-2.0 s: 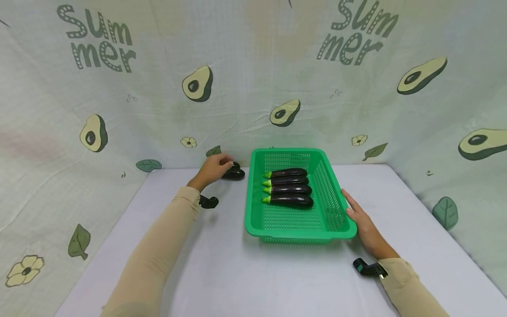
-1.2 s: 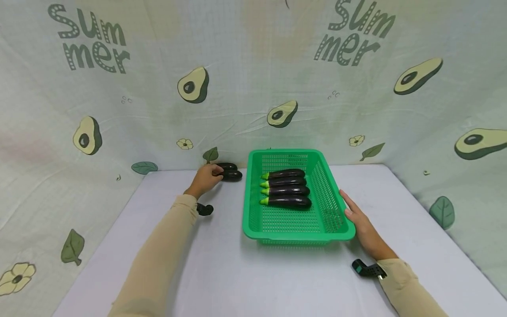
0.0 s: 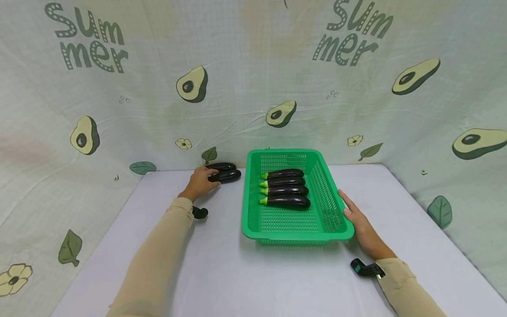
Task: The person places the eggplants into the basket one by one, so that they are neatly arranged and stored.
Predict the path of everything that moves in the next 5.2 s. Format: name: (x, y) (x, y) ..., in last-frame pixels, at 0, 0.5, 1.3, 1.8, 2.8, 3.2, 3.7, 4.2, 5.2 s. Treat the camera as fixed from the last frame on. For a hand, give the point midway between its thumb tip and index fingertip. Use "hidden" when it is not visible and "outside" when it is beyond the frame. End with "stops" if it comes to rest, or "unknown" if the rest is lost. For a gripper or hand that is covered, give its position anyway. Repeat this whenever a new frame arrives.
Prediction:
dark purple eggplant: (223, 177) (222, 177) (223, 178) (219, 177) (225, 171) (228, 169) (235, 165) (240, 161) (256, 166)
left hand: (218, 179) (219, 178) (219, 180) (217, 179) (223, 174) (227, 172) (234, 168) (239, 163) (255, 168)

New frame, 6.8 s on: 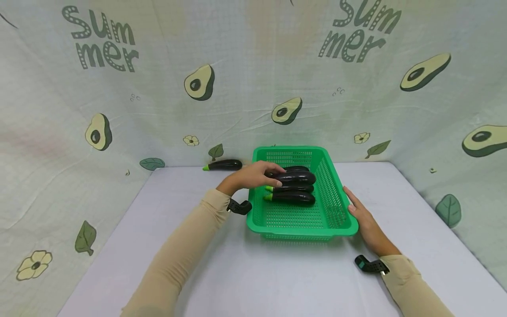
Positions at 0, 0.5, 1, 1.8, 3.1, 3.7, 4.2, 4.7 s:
dark purple eggplant: (289, 178) (295, 190) (297, 199) (296, 204) (292, 211) stops
left hand: (286, 179) (293, 190) (297, 200) (296, 205) (291, 203) (267, 169) (241, 167) (225, 166)

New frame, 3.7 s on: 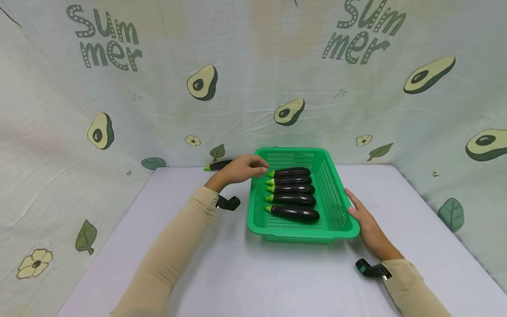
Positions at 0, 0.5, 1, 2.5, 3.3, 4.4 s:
dark purple eggplant: (223, 164) (223, 164) (223, 164) (227, 167) (229, 170) (232, 168)
left hand: (269, 170) (243, 168) (226, 167) (221, 168) (228, 170) (232, 170)

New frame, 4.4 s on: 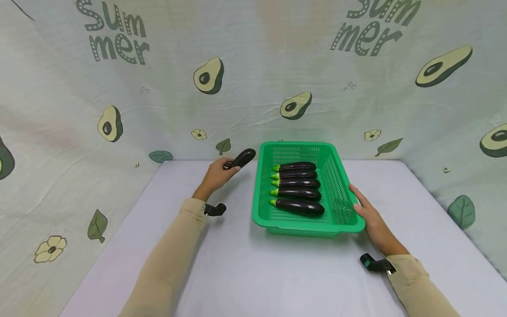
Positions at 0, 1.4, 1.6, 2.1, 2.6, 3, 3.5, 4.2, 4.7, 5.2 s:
dark purple eggplant: (238, 162) (260, 162) (266, 164) (281, 166) (287, 167) (291, 168) (297, 174) (301, 192) (301, 199) (305, 201)
left hand: (237, 164) (259, 164) (264, 166) (280, 170) (286, 171) (289, 173) (297, 178) (302, 195) (303, 203) (307, 204)

